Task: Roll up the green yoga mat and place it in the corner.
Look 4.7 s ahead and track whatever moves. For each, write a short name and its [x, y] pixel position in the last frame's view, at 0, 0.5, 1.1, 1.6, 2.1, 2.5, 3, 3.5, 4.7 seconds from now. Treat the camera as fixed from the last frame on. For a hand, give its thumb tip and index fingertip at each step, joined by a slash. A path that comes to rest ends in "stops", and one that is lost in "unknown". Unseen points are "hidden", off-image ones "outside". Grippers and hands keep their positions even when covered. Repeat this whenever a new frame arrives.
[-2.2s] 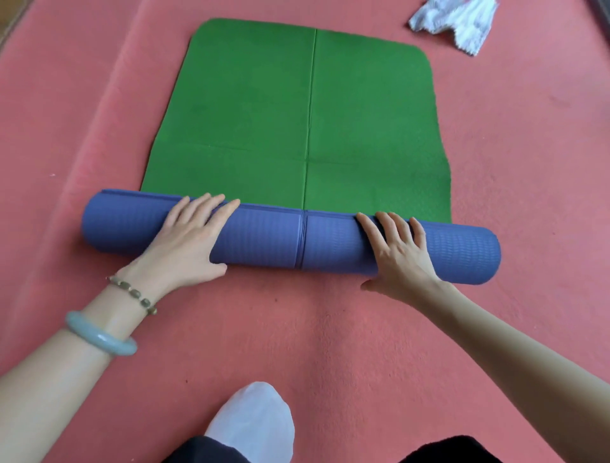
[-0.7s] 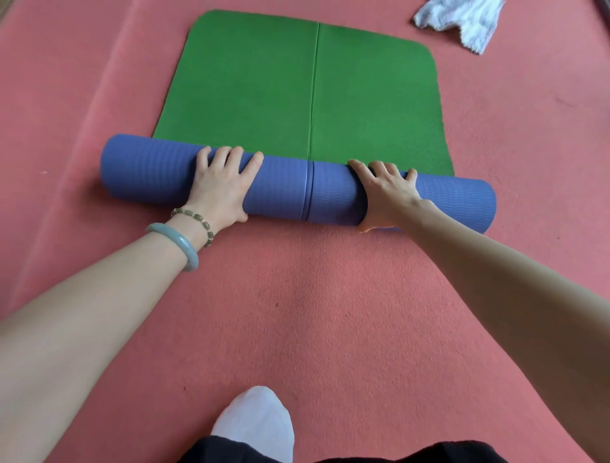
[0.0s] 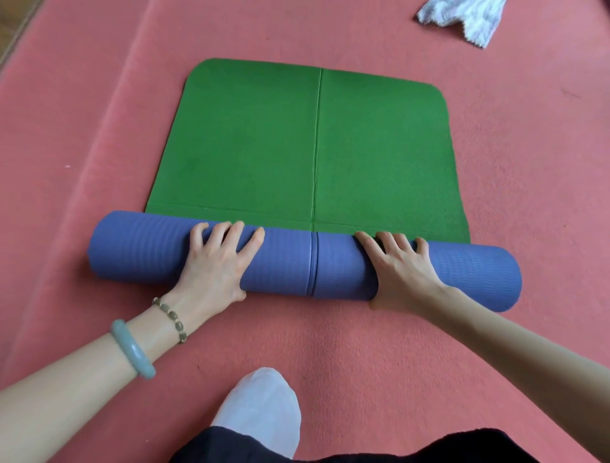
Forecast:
green and blue yoga mat: [314, 234] [315, 213] [318, 194] [317, 184] [317, 170] [318, 161] [317, 198] [316, 257] [319, 207]
left hand: [233, 300]/[251, 230] [248, 259]/[268, 200] [260, 249]/[276, 177] [263, 234]/[278, 161] [262, 213]/[280, 146] [265, 201]/[284, 137] [260, 243]/[282, 173] [260, 302]/[284, 224] [269, 249]/[281, 176]
right hand: [372, 303]/[358, 233] [368, 290]/[356, 211] [364, 244]/[346, 176] [376, 240]/[369, 171] [369, 225]/[369, 149] [373, 207]/[371, 146] [384, 253]/[378, 193] [390, 316]/[382, 246] [387, 257]/[374, 185]

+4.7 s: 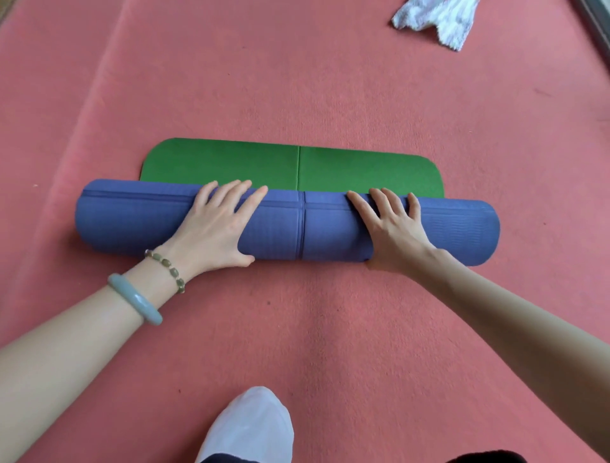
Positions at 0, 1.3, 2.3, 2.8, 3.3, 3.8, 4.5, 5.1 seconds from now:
green and blue yoga mat: [299, 218] [300, 186] [303, 255] [301, 229] [299, 228] [303, 224] hidden hidden
left hand: [249, 263]/[258, 187] [251, 220]/[267, 152] [275, 304]/[292, 215] [278, 268]/[291, 184] [234, 273]/[250, 192] [229, 259]/[247, 190] unknown
right hand: [370, 265]/[353, 193] [359, 223]/[341, 161] [371, 274]/[335, 231] [340, 274]/[324, 188] [354, 270]/[328, 189] [350, 258]/[338, 191] unknown

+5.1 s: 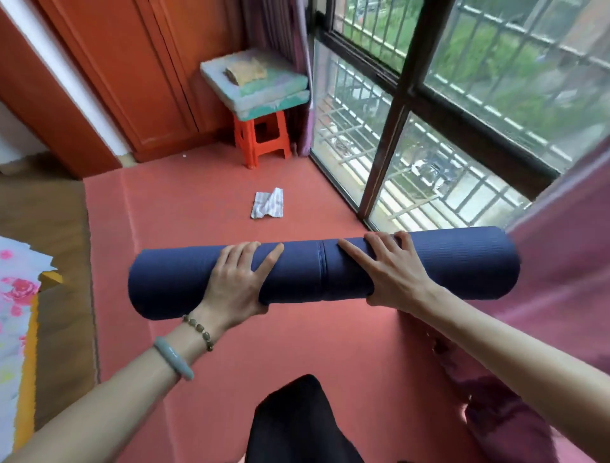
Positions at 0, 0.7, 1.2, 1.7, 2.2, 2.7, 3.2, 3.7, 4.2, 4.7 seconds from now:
green and blue yoga mat: [322, 270] outside outside hidden outside outside outside outside outside outside
left hand: [258, 306]/[274, 246] [444, 370]/[536, 360] outside outside outside outside outside outside outside outside
right hand: [380, 305]/[350, 240] outside outside unknown

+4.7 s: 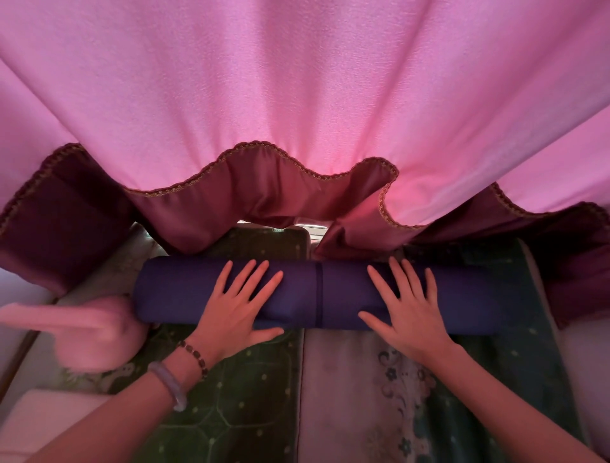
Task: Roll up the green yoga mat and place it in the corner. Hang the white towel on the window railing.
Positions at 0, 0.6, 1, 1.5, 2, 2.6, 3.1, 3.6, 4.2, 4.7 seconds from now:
green and blue yoga mat: [319, 295] [319, 307] [320, 315] [322, 314] [322, 314] [322, 314] [322, 314] hidden hidden hidden
left hand: [281, 328]/[277, 275] [277, 346]/[277, 284] [268, 355]/[273, 289] [272, 363]/[279, 289] [268, 348]/[260, 244] unknown
right hand: [363, 310]/[373, 268] [360, 329]/[370, 283] [359, 342]/[367, 294] [355, 344]/[362, 291] [424, 341]/[424, 252] unknown

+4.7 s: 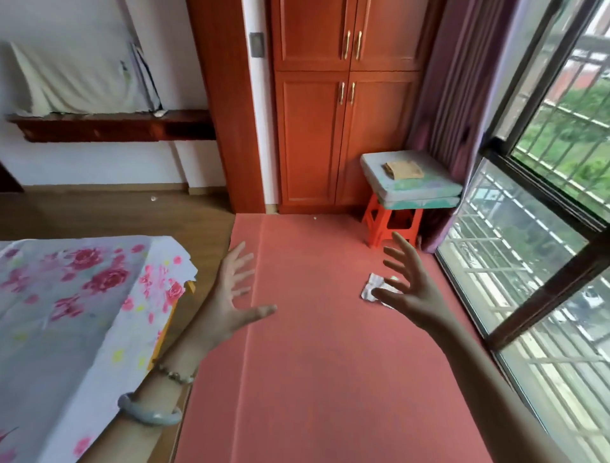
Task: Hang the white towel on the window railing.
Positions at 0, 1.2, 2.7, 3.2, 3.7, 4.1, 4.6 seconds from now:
white striped towel: [378, 288] [378, 288] [378, 288] [382, 286] [410, 229] [442, 176] [467, 150]
left hand: [277, 311]/[245, 240] [388, 161]/[384, 144] [364, 299]/[366, 295] [364, 290]/[365, 289] [402, 236]/[399, 236] [438, 181]/[434, 176] [445, 146]/[447, 144]
right hand: [370, 293]/[390, 232] [429, 169]/[445, 151] [392, 306]/[391, 303] [394, 299]/[394, 298] [415, 224]/[416, 229] [447, 162]/[446, 168] [488, 138]/[488, 137]

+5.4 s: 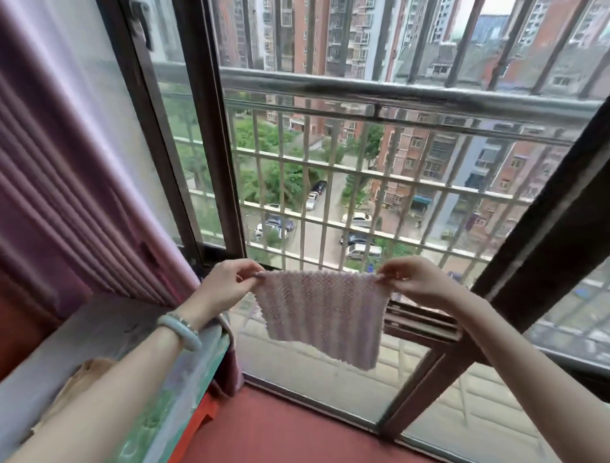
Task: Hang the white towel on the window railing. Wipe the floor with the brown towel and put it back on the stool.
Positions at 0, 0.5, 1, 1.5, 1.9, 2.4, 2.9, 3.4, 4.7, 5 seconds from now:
white striped towel: [322, 313] [336, 237] [346, 259] [334, 299] [331, 308] [331, 307] [338, 302] stops
left hand: [256, 281]/[267, 279] [297, 204]/[299, 202] [302, 242]/[307, 241] [290, 293]/[291, 293] [296, 304]/[295, 298] [311, 297]/[303, 289] [263, 284]/[264, 280] [103, 344]/[88, 332] outside outside
right hand: [387, 282]/[375, 278] [393, 216]/[380, 212] [391, 252]/[379, 249] [378, 302]/[370, 303] [367, 316]/[361, 311] [345, 296]/[357, 293] [307, 283]/[304, 274] [178, 306]/[168, 283] outside [53, 378]/[64, 355]

